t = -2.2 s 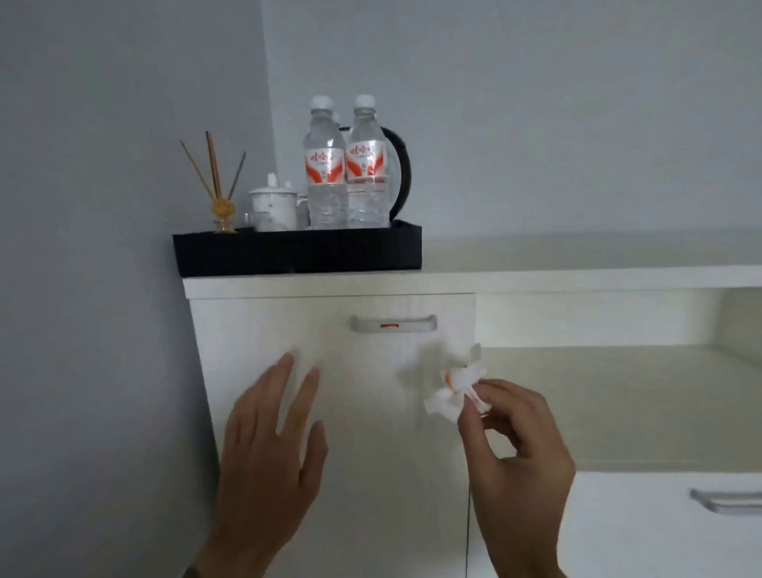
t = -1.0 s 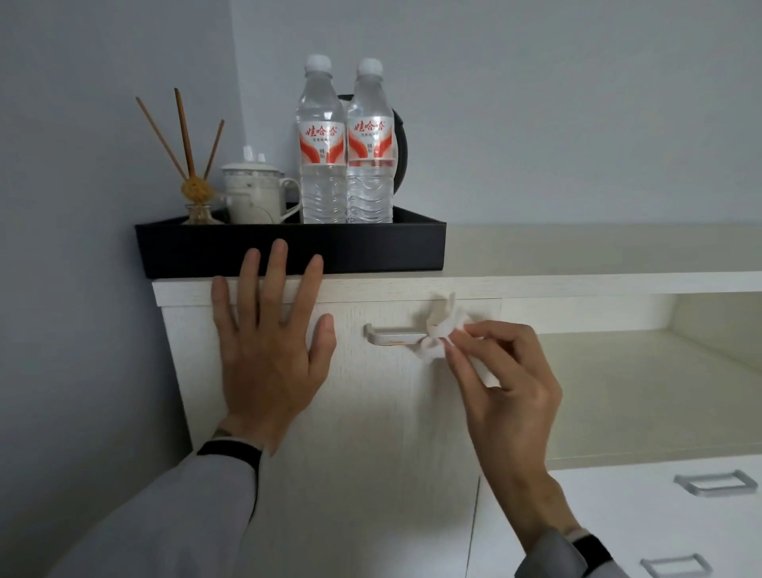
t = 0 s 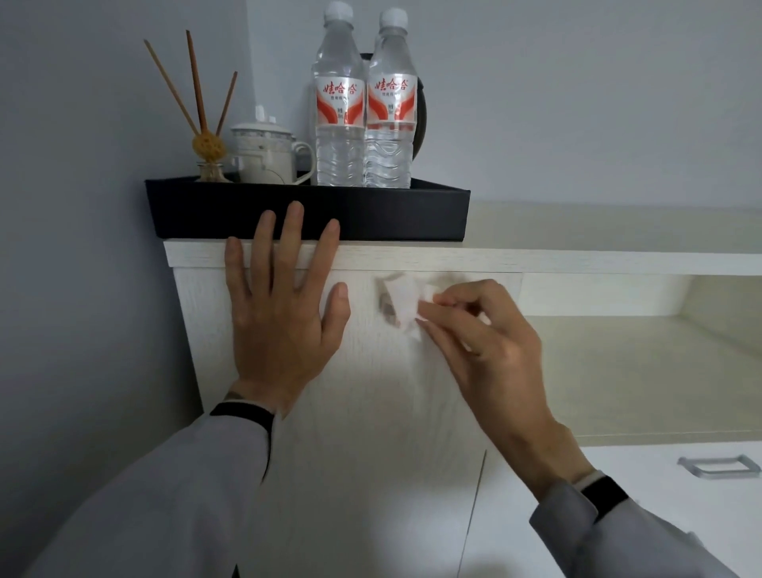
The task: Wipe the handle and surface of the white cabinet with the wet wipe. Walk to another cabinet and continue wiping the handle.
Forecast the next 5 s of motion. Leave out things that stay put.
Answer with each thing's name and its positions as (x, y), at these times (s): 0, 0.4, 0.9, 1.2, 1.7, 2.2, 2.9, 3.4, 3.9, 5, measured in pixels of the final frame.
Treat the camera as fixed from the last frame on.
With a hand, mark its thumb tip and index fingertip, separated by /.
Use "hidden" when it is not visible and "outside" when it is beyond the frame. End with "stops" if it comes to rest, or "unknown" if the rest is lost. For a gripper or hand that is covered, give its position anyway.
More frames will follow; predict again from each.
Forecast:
crumpled white wet wipe: (410, 300) (368, 295) (438, 309) (385, 295) (459, 300) (456, 300) (452, 301) (435, 304) (468, 305) hidden
right hand: (430, 313)/(426, 307) (385, 300)/(385, 308) (462, 330)/(459, 317) (396, 310)/(392, 310) (464, 320)/(472, 304) (471, 324)/(469, 307) (463, 323)/(468, 304) (447, 324)/(448, 305) (477, 322)/(485, 297) unknown

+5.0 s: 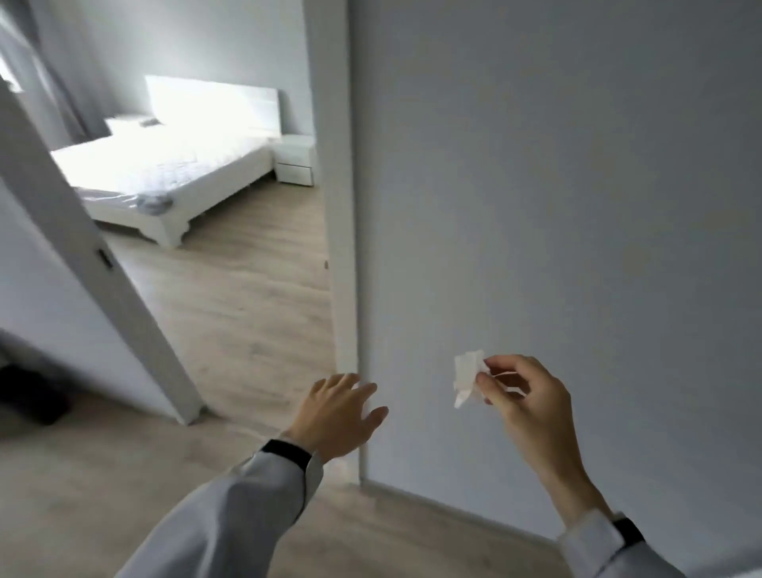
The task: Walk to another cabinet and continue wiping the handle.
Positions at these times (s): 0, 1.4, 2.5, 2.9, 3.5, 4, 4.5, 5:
crumpled white wet wipe: (469, 374) outside outside outside outside outside outside outside
left hand: (390, 407)/(377, 382) outside outside outside outside outside outside outside
right hand: (481, 381)/(482, 374) outside outside outside outside outside outside outside

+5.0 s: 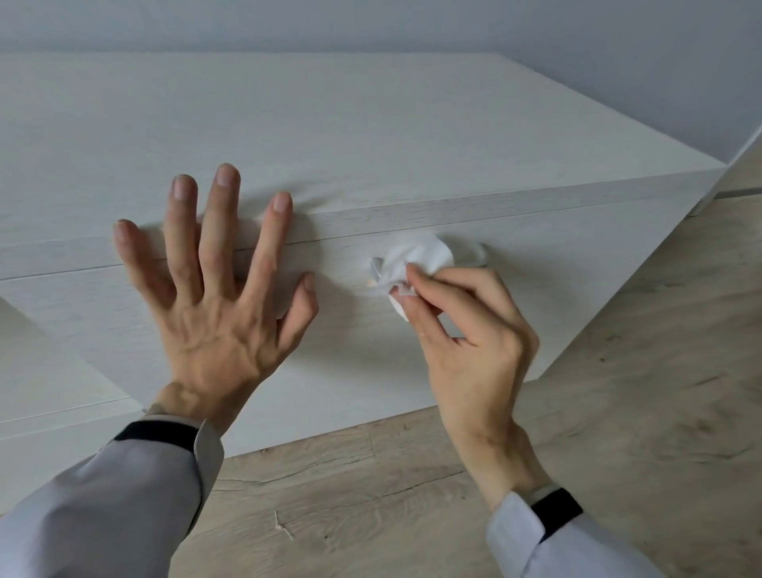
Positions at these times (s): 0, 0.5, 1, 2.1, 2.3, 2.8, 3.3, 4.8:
crumpled white wet wipe: (412, 263) (399, 264) (387, 266) (431, 260) (410, 265) (436, 261) (460, 266) outside
left hand: (302, 268)/(266, 190) (299, 266)/(263, 188) (300, 267)/(261, 187) (297, 264)/(253, 182) (299, 268)/(263, 189) (296, 267)/(257, 185) (282, 271)/(262, 192) outside
right hand: (414, 289)/(428, 266) (407, 286)/(414, 272) (397, 288)/(405, 273) (438, 286)/(439, 269) (427, 286)/(429, 267) (439, 286)/(442, 265) (464, 284)/(466, 271) outside

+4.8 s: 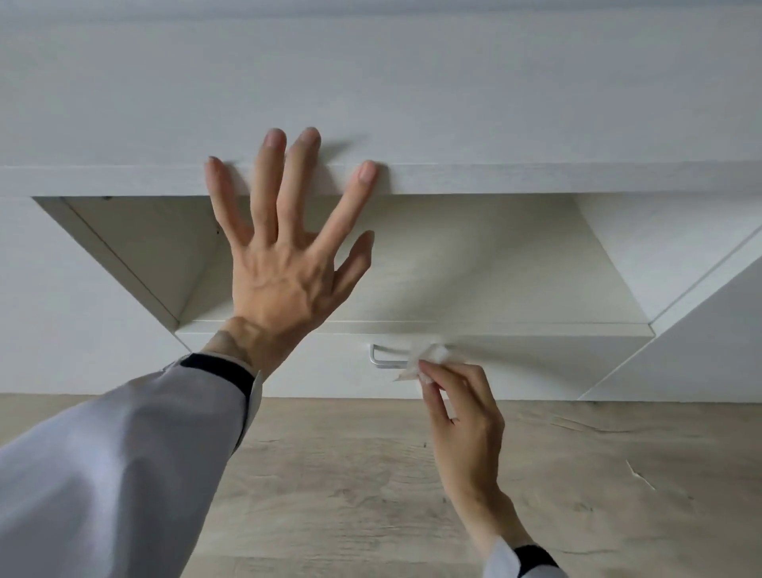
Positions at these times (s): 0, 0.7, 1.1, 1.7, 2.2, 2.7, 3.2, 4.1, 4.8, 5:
crumpled white wet wipe: (421, 360) (392, 357) (388, 357) (367, 355) (399, 357) (420, 357) (421, 357) (404, 356) (417, 355) (433, 355)
left hand: (360, 225)/(353, 158) (367, 228)/(358, 152) (368, 227)/(358, 151) (362, 218)/(350, 147) (360, 219)/(349, 148) (358, 215)/(346, 145) (356, 214)/(344, 145) (369, 223)/(352, 151) (360, 225)/(339, 150) (352, 240)/(341, 155)
right hand: (430, 379)/(427, 363) (396, 379)/(397, 360) (388, 378)/(389, 361) (369, 374)/(366, 361) (390, 377)/(390, 360) (420, 378)/(422, 357) (428, 375)/(430, 357) (410, 375)/(407, 360) (416, 376)/(415, 360) (435, 379)/(435, 360)

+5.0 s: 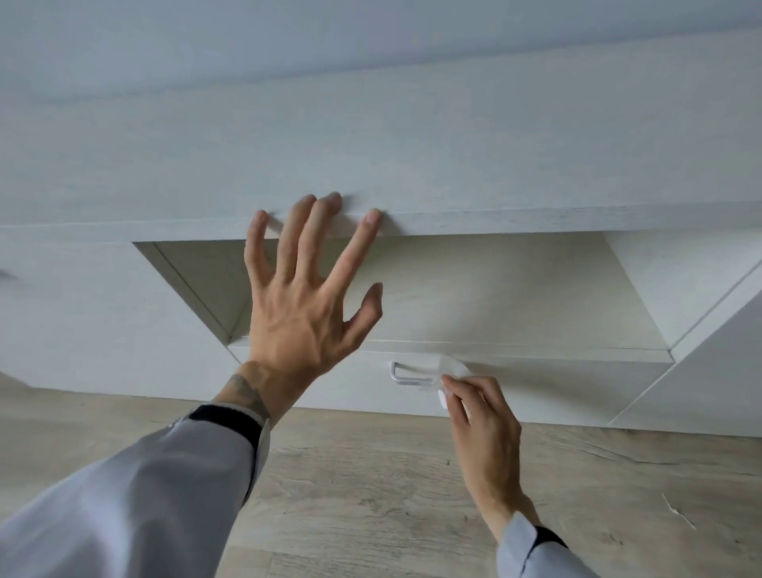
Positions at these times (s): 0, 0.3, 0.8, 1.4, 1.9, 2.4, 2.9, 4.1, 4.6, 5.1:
crumpled white wet wipe: (450, 374) (443, 371) (76, 263) outside outside outside outside outside outside outside
left hand: (370, 274)/(360, 207) (332, 272)/(334, 208) outside outside outside outside outside outside stops
right hand: (452, 396)/(451, 379) (450, 380)/(448, 366) (81, 281)/(85, 267) outside outside outside outside outside outside outside

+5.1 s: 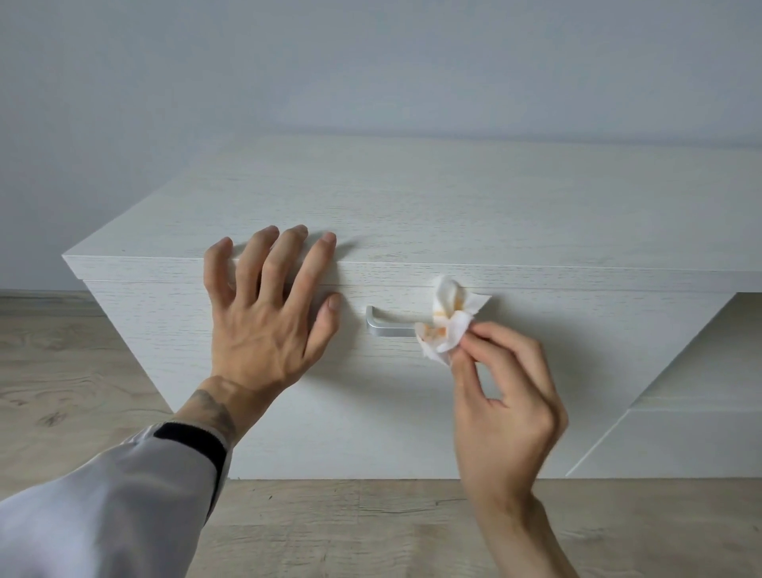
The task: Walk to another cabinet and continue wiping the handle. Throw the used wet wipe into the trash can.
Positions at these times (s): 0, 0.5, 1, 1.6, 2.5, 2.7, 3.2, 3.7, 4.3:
crumpled white wet wipe: (448, 322) (405, 322) (403, 325) (546, 289) hidden hidden hidden hidden hidden
left hand: (322, 283)/(310, 231) (321, 283)/(309, 232) (320, 284)/(310, 232) (329, 286)/(321, 244) unknown
right hand: (470, 348)/(470, 339) (427, 346)/(426, 337) (421, 345)/(416, 339) (555, 325)/(564, 305) unknown

